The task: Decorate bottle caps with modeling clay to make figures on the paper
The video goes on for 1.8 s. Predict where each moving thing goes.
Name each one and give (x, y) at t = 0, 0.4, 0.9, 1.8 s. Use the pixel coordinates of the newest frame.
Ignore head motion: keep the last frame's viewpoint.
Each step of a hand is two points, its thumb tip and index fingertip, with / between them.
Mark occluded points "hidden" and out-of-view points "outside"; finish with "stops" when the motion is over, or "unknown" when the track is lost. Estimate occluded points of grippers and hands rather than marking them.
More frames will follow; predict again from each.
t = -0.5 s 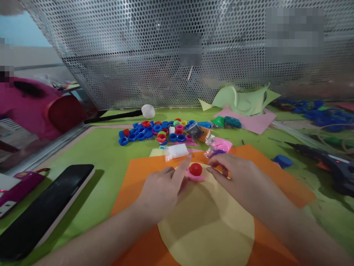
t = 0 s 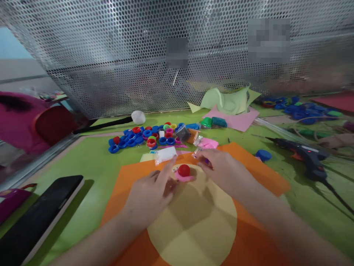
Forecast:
left hand: (171, 183)/(175, 160) (156, 176)/(159, 163) (152, 174)/(150, 167) (166, 172)/(169, 174)
right hand: (202, 161)/(197, 162) (186, 151)/(186, 152) (175, 151)/(176, 144) (168, 161)/(173, 145)

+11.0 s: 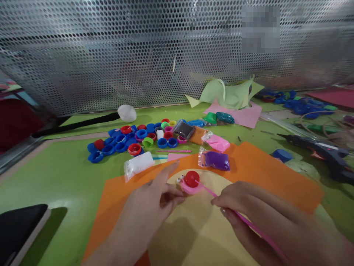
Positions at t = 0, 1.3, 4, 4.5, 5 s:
pink plastic sculpting tool: (244, 220) hidden hidden (232, 186) (243, 163)

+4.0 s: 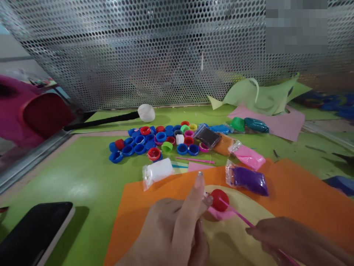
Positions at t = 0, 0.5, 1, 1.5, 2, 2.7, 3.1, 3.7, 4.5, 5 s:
pink plastic sculpting tool: hidden (295, 234) (313, 203) hidden hidden hidden hidden hidden hidden hidden
packet of purple clay: (249, 180) (249, 180) (249, 180) (249, 180) (249, 180) (235, 176) (233, 177) (244, 197) (235, 215) (276, 248)
left hand: (194, 219)/(199, 177) (199, 223)/(206, 179) (180, 190)/(172, 149) (184, 191)/(187, 164) (193, 213)/(206, 170) (192, 210)/(205, 167) (191, 210)/(202, 163) (197, 207)/(205, 192) (212, 206)/(205, 204) (223, 225)/(206, 227)

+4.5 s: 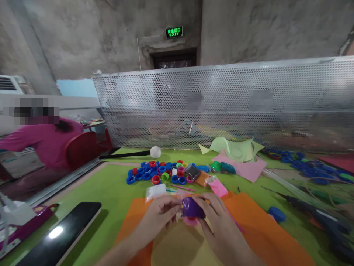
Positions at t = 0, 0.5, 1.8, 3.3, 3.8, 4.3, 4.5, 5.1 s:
packet of purple clay: (192, 208) (196, 206) (196, 221) (194, 214) (197, 218) (199, 216) (202, 216) (203, 220)
left hand: (183, 205)/(181, 209) (184, 209)/(179, 217) (183, 222)/(176, 236) (183, 209)/(188, 205) (185, 218)/(193, 206) (186, 219)/(195, 215) (185, 219)/(197, 208) (187, 222)/(196, 213)
right hand: (205, 216)/(192, 199) (207, 220)/(207, 222) (207, 226)/(203, 237) (198, 219)/(190, 205) (193, 226)/(191, 206) (196, 223)/(191, 203) (196, 223)/(195, 204) (200, 223)/(197, 217)

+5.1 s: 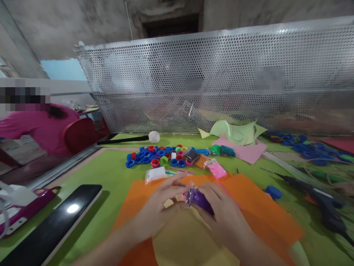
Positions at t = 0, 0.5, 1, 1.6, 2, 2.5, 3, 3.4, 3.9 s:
packet of purple clay: (200, 199) (202, 197) (195, 205) (201, 200) (202, 200) (201, 207) (206, 202) (202, 207) (212, 197)
lump of purple clay: hidden hidden hidden (180, 201) (182, 198) (184, 212) (179, 194) (187, 207) (194, 209)
left hand: (184, 201)/(194, 193) (185, 204)/(197, 206) (184, 209)/(189, 210) (176, 197)/(178, 199) (182, 202)/(186, 193) (187, 209)/(188, 211) (176, 194)/(188, 182) (186, 209)/(192, 205) (177, 195)/(185, 197)
right hand: (197, 202)/(195, 196) (197, 202)/(193, 185) (196, 211)/(186, 188) (199, 206)/(193, 190) (193, 206)/(192, 194) (189, 214)/(188, 209) (196, 201)/(193, 202) (191, 209)/(188, 206) (203, 192)/(202, 196)

